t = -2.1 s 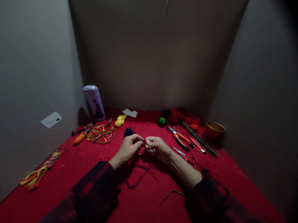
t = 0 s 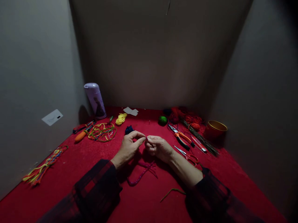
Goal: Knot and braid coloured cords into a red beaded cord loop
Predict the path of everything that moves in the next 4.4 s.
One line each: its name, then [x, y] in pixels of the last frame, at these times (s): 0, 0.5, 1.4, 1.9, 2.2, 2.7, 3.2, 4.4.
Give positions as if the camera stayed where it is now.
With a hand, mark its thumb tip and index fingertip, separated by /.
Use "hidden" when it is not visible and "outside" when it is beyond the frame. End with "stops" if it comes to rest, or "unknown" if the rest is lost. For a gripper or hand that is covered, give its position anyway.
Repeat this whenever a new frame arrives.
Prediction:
right hand: [148, 140]/[150, 144] [147, 140]/[148, 142] [148, 140]/[147, 142] [149, 140]/[148, 141] [149, 140]/[147, 140] [147, 141]/[146, 142] [147, 139]/[148, 142] [148, 140]/[148, 135]

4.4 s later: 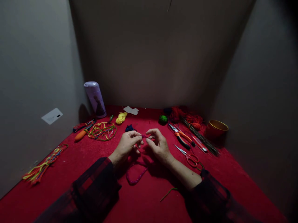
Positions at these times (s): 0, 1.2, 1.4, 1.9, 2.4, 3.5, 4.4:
red beaded cord: [140, 177] [140, 176] [141, 176] [148, 166] [148, 162] stops
left hand: [144, 137]/[142, 138] [146, 137]/[142, 141] [145, 137]/[143, 140] [149, 122]/[149, 124] [148, 121]/[150, 123] stops
right hand: [148, 139]/[148, 135] [146, 138]/[145, 140] [146, 138]/[145, 140] [150, 122]/[150, 125] [151, 121]/[150, 124] [152, 125]/[150, 125] [151, 127]/[151, 128]

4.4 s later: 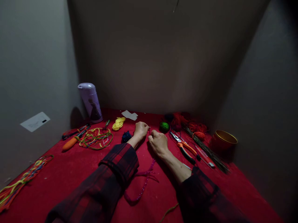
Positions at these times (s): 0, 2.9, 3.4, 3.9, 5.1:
red beaded cord: [147, 177] [145, 208] [152, 205] [150, 176] [150, 173]
left hand: [148, 127]/[149, 128] outside [139, 219]/outside unknown

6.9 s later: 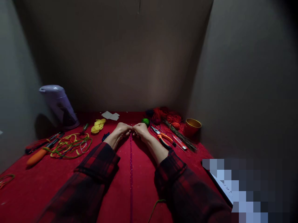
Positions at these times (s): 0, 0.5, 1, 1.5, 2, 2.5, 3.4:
red beaded cord: [131, 173] [131, 173] [132, 172] [131, 172] [132, 172] [138, 173] [142, 181]
right hand: [131, 128]/[132, 131] [132, 129]/[132, 130] [134, 130]/[136, 130] [134, 133]/[134, 134] [135, 131]/[135, 129] [136, 131]/[137, 131] outside/[238, 213]

